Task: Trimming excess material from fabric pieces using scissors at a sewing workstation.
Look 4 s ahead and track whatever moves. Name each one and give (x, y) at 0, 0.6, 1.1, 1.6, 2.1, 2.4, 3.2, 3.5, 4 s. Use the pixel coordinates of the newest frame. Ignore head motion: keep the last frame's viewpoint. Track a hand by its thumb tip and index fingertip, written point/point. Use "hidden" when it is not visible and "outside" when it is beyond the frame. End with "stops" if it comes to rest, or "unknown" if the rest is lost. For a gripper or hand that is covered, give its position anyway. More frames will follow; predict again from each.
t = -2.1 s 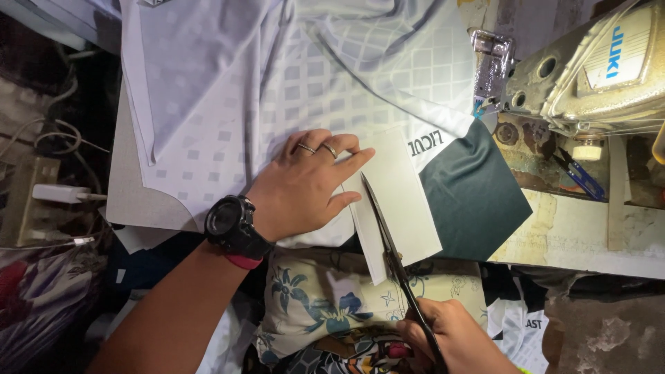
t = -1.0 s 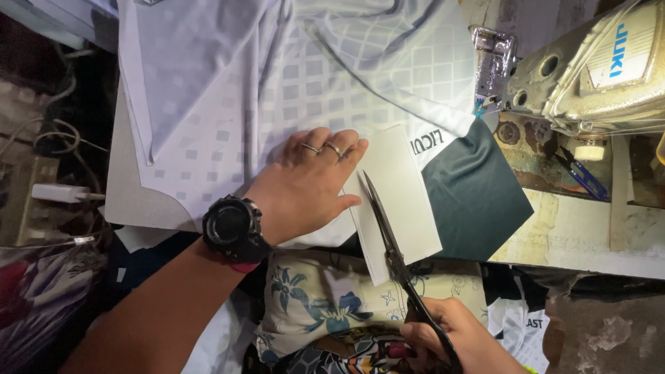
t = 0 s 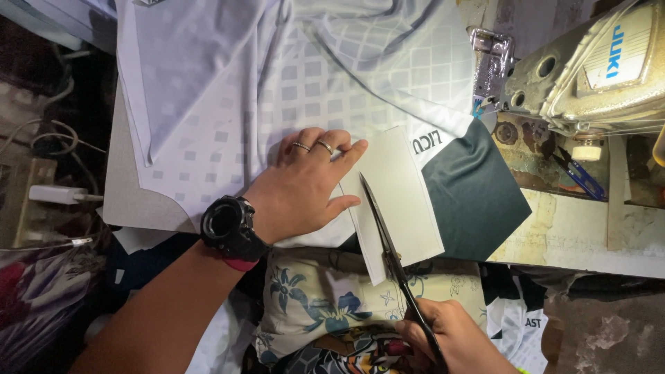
left hand: (358, 203)/(362, 146) (358, 203)/(361, 145) (358, 203)/(362, 145) (357, 204)/(361, 143) (358, 204)/(362, 142) (359, 205)/(362, 143) (368, 224)/(364, 161) (359, 197)/(370, 168) (357, 195)/(373, 162)
right hand: (393, 315)/(431, 335) (395, 314)/(424, 336) (391, 314)/(403, 332) (390, 309)/(403, 328) (392, 306)/(415, 328) (393, 306)/(414, 323) (407, 317)/(426, 322) (405, 317)/(422, 322) (406, 319)/(416, 321)

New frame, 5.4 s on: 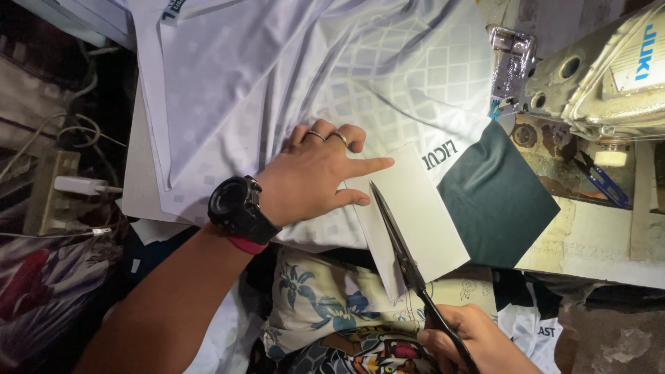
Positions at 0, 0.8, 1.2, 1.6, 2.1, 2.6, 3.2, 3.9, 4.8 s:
right hand: (414, 322)/(438, 342) (417, 323)/(443, 338) (415, 318)/(449, 341) (413, 320)/(444, 342) (417, 328)/(433, 346) (414, 322)/(431, 345) (411, 327)/(420, 344) (411, 324)/(426, 344) (409, 320)/(443, 340)

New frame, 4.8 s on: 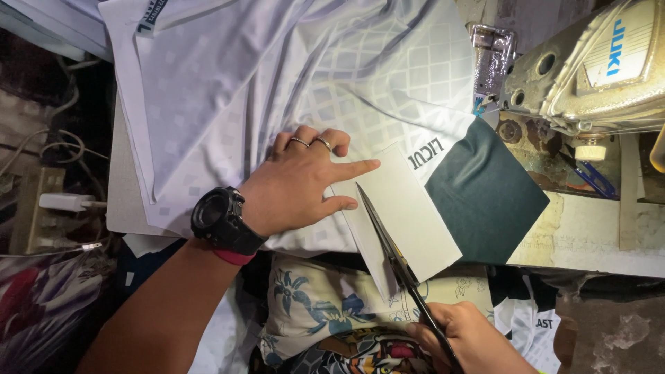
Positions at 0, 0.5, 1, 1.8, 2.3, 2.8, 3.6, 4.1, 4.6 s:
black tailor's scissors: (405, 276) (422, 292) (503, 293) (439, 292) (441, 293) (570, 241) (656, 197) stops
white and dark green jersey panel with placket: (334, 115) (337, 113) (341, 113) (349, 113) (351, 113) (234, 140) (246, 134) (233, 148) (227, 134)
left hand: (356, 204)/(378, 165) (358, 204)/(379, 163) (355, 206)/(381, 165) (360, 217)/(392, 160) (360, 214)/(395, 160) (278, 184)/(219, 143) (324, 187)/(316, 153) (301, 171)/(291, 169) (303, 156)/(283, 129)
right hand: (403, 320)/(437, 339) (432, 351)/(457, 365) (500, 348)/(527, 360) (442, 346)/(476, 352) (443, 346)/(478, 352) (554, 307)/(555, 312) (625, 214)/(662, 214) (558, 220)/(554, 204) (375, 151)/(378, 125)

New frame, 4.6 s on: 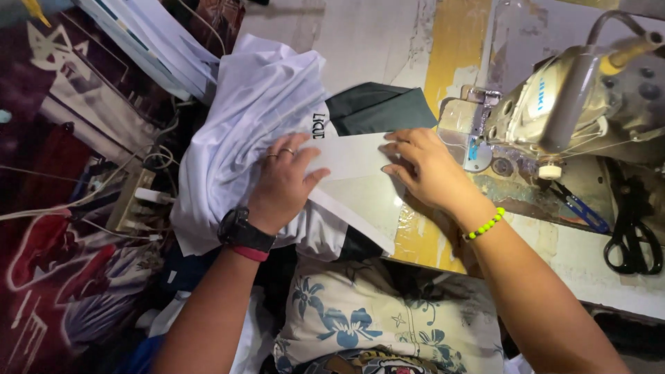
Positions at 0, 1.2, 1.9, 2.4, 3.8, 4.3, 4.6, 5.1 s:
left hand: (330, 170)/(317, 150) (318, 160)/(316, 159) (305, 184)/(309, 182) (303, 182)/(309, 184) (302, 185)/(305, 193) (327, 178)/(323, 188) (341, 181)/(363, 166) (347, 183)/(354, 169)
right hand: (384, 169)/(388, 151) (398, 162)/(397, 154) (403, 170)/(395, 164) (412, 171)/(403, 171) (415, 178)/(407, 178) (419, 177)/(406, 181) (411, 187)/(405, 189) (412, 186)/(403, 185)

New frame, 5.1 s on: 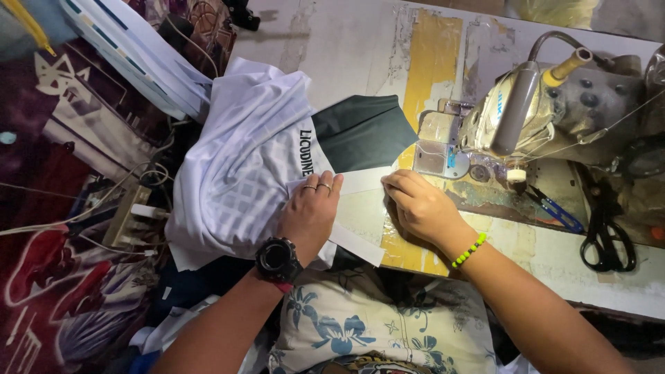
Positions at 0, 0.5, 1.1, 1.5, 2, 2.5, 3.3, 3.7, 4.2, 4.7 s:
left hand: (334, 191)/(341, 177) (336, 190)/(339, 177) (332, 194)/(349, 174) (331, 191)/(349, 172) (331, 193)/(361, 175) (334, 193)/(361, 175) (335, 193)/(362, 174) (335, 194)/(361, 174) (333, 194)/(362, 174) (335, 196)/(369, 177)
right hand: (396, 191)/(387, 191) (389, 195)/(386, 190) (371, 199)/(371, 194) (404, 180)/(386, 174) (385, 167)/(384, 159) (385, 166)/(383, 163) (387, 168)/(387, 165) (391, 167)/(396, 162) (394, 173)/(385, 168) (400, 171)/(390, 173)

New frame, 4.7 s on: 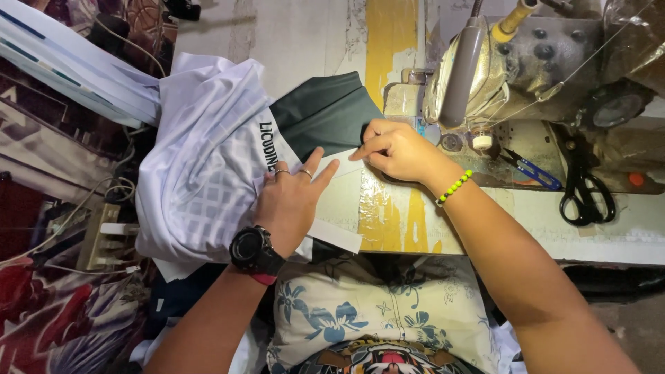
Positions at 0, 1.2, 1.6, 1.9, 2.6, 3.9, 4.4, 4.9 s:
left hand: (303, 190)/(334, 165) (301, 192)/(332, 163) (302, 189)/(332, 164) (303, 189)/(330, 165) (294, 186)/(297, 166) (307, 215)/(268, 179) (303, 214)/(269, 180) (317, 178)/(305, 155)
right hand: (366, 154)/(357, 157) (362, 166)/(361, 165) (365, 164)/(362, 162) (347, 190)/(340, 172) (339, 201)/(336, 164) (334, 194)/(344, 152) (343, 182)/(344, 153) (328, 182)/(327, 151)

